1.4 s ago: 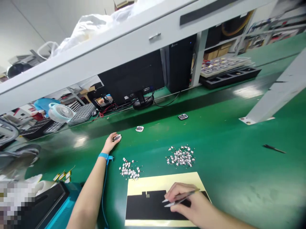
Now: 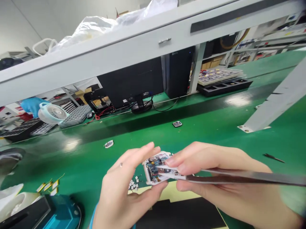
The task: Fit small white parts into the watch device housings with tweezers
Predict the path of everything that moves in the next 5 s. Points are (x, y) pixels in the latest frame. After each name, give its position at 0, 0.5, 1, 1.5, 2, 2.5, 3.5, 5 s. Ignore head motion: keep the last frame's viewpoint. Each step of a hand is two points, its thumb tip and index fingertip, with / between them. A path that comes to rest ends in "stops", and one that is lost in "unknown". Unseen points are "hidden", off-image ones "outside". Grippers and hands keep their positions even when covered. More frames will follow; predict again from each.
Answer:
metal tweezers with white tips: (234, 177) (180, 182) (221, 185) hidden (226, 204) hidden (185, 200) hidden
white watch housing: (159, 168) (155, 160) (153, 173) (153, 182) (156, 183) (159, 189) (155, 184) (123, 139)
left hand: (159, 179)/(152, 144) (157, 175)/(152, 180) (165, 188)/(151, 193) (163, 198)/(153, 205) (169, 204)/(161, 205) (177, 222)/(158, 194) (178, 212)/(157, 187) (130, 141)/(127, 141)
right hand: (181, 184)/(179, 181) (185, 209)/(189, 213) (186, 195)/(186, 190) (188, 217)/(191, 198) (189, 208)/(197, 206) unknown

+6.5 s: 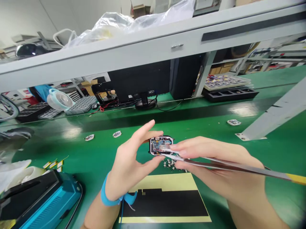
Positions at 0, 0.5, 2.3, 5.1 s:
metal tweezers with white tips: (232, 166) (186, 179) (206, 178) hidden
black watch housing: (161, 146) (160, 152) (165, 159) (120, 137)
left hand: (161, 155)/(155, 122) (159, 164)/(155, 171) (167, 180)/(164, 180) (124, 138)/(123, 135)
right hand: (180, 162)/(180, 160) (187, 194)/(185, 181) (190, 186)/(194, 181) unknown

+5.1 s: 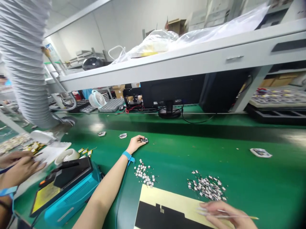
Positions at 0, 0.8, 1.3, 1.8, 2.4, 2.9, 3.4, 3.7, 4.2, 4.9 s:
metal tweezers with white tips: hidden hidden (217, 213) (219, 205) (225, 196) (182, 222) outside (188, 223) (203, 193) (199, 197)
small white square part: hidden hidden hidden hidden hidden hidden (183, 183) (184, 186) (191, 198) (192, 203)
left hand: (146, 142)/(145, 138) (139, 141)/(139, 133) (137, 140)/(136, 134) (153, 160)/(155, 159) (161, 172)/(160, 177) (189, 186)/(186, 184) (187, 188)/(190, 183) (186, 190)/(190, 186) (193, 202)/(192, 199) (193, 206)/(197, 201)

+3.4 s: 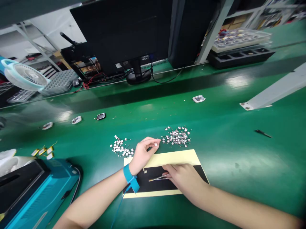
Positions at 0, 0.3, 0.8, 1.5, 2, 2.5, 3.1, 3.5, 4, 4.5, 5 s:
metal tweezers with white tips: (160, 178) (163, 170) (173, 146) (169, 149) (177, 143) (177, 145) (166, 179) (162, 182) (163, 175) (161, 178) (164, 169)
small white square part: (156, 144) (157, 146) (163, 153) (164, 156) (165, 159) (167, 154) hidden hidden hidden hidden hidden
left hand: (160, 147)/(162, 141) (159, 148)/(162, 144) (165, 155)/(165, 153) (165, 159)/(168, 154) (167, 161)/(165, 154) (164, 159)/(168, 152) (123, 139)/(126, 142) (125, 141)/(129, 139) (145, 142)/(144, 143) (165, 157)/(163, 154) (163, 152)/(163, 147)
right hand: (168, 172)/(166, 171) (167, 171)/(166, 169) (166, 153)/(167, 156) (164, 158)/(167, 160) (167, 157)/(180, 158) (170, 153)/(173, 154) (164, 168)/(164, 168) (163, 173)/(159, 171) (172, 172)/(164, 168) (173, 170)/(167, 173) (167, 172)/(168, 171)

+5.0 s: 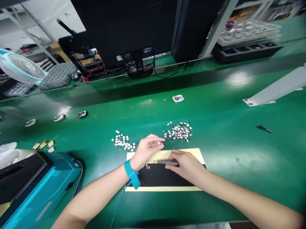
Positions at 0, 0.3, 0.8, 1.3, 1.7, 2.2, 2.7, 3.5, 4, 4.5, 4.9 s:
metal tweezers with white tips: (166, 162) (177, 144) (178, 140) (174, 143) (173, 143) (171, 143) (178, 142) (174, 144) (184, 134) (176, 165) (172, 172)
small white square part: (159, 143) (161, 141) (168, 149) (165, 150) (165, 149) (164, 150) (165, 150) (166, 154) hidden hidden hidden
left hand: (165, 146)/(166, 141) (162, 142)/(166, 139) (167, 150)/(169, 148) (165, 153)/(167, 144) (163, 153)/(166, 144) (164, 153)/(165, 146) (165, 154)/(165, 148) (165, 153)/(167, 155) (148, 138)/(152, 136) (116, 135)/(122, 130) (116, 133)/(117, 130)
right hand: (168, 165)/(169, 165) (169, 153)/(173, 155) (168, 149)/(170, 152) (166, 150)/(168, 153) (166, 150)/(168, 153) (166, 151)/(167, 154) (166, 151)/(173, 152) (165, 153)/(169, 155) (174, 143)/(178, 144) (171, 156)/(169, 161) (166, 162)/(166, 165)

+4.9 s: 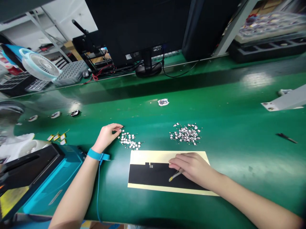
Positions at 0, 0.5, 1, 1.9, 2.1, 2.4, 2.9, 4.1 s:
metal tweezers with white tips: (177, 174) (172, 173) (169, 173) (189, 138) (187, 139) (186, 140) (185, 140) (179, 163)
small white square part: hidden hidden (168, 137) (174, 142) (174, 144) (175, 146) (174, 146) hidden
left hand: (122, 131)/(124, 128) (132, 127)/(132, 125) (168, 138)/(173, 134) (173, 143)/(177, 136) (173, 145)/(178, 136) (173, 145)/(177, 135) (174, 147)/(177, 136) (135, 117)/(135, 116)
right hand: (172, 164)/(171, 167) (174, 168)/(168, 164) (179, 169)/(170, 167) (177, 143)/(177, 146) (176, 145)/(177, 147) (176, 146)/(177, 148) (175, 147)/(177, 148) (179, 161)/(175, 163)

